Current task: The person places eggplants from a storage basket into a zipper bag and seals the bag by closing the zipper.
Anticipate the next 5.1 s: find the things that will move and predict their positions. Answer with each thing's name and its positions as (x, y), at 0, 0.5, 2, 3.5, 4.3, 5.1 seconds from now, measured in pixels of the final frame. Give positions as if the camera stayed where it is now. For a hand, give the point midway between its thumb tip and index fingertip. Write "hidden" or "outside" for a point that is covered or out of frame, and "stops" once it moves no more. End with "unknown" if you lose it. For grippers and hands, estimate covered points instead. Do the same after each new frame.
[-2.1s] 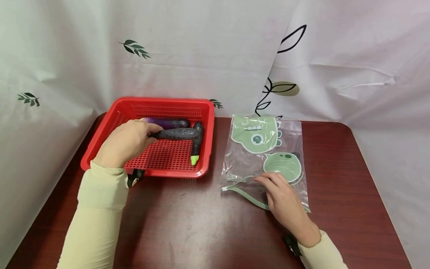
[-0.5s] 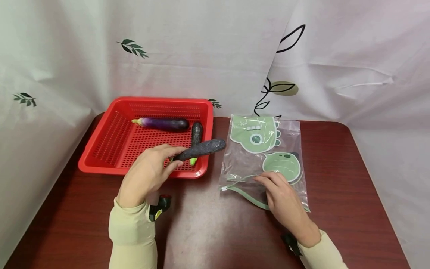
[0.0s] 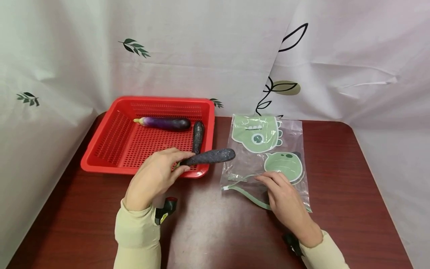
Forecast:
small dark eggplant with green stem: (207, 158) (211, 165) (238, 188) (245, 191) (249, 189) (251, 188)
left hand: (187, 164) (192, 170) (212, 191) (222, 204) (233, 201) (235, 200)

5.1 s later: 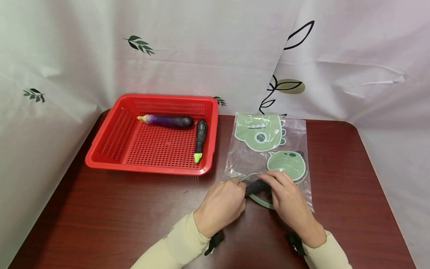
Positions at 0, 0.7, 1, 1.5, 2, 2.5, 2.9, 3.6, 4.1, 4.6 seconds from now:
small dark eggplant with green stem: (255, 187) (257, 185) (258, 185) (260, 183) (261, 182) (261, 179) (262, 177) (263, 175) stops
left hand: (238, 198) (241, 197) (243, 196) (247, 196) (252, 195) (256, 190) stops

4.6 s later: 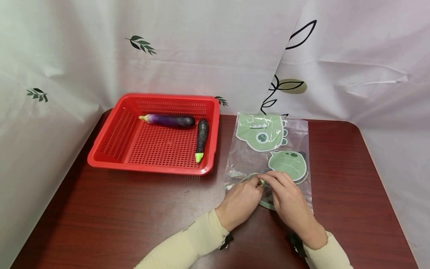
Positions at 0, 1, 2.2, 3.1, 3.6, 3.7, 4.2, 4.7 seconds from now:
left hand: (258, 190) (251, 192) (210, 156) (182, 138) (165, 129) (162, 127) (152, 122) (146, 117)

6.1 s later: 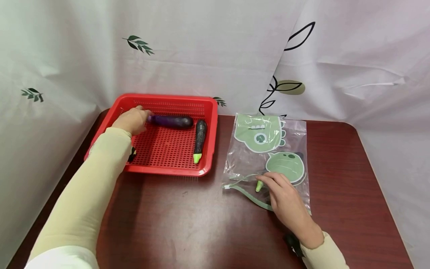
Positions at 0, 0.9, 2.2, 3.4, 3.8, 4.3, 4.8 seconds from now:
large purple eggplant: (168, 121) (165, 121) (162, 122) (155, 117) (154, 114) stops
left hand: (142, 121) (143, 124) (140, 127) (133, 125) (131, 122) (129, 121) (126, 124)

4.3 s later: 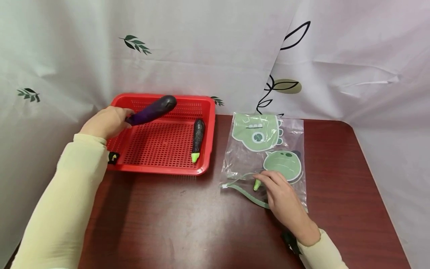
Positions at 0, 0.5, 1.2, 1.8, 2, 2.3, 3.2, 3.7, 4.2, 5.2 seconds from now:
large purple eggplant: (150, 113) (149, 113) (154, 115) (164, 122) (167, 123) (173, 126) (192, 136) (200, 144) (206, 154) (219, 170)
left hand: (126, 121) (124, 124) (128, 129) (137, 138) (140, 141) (147, 144) (167, 153) (177, 159) (180, 163) (188, 174)

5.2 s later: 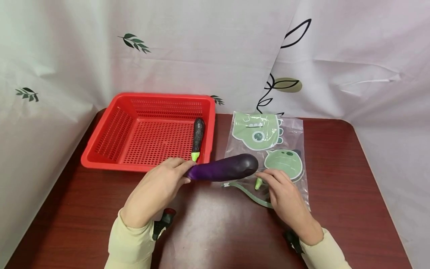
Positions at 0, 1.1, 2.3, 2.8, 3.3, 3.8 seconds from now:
large purple eggplant: (219, 170) (223, 181) (227, 190) (230, 193) (233, 193) (234, 197)
left hand: (189, 173) (193, 184) (195, 198) (197, 201) (200, 207) (202, 212)

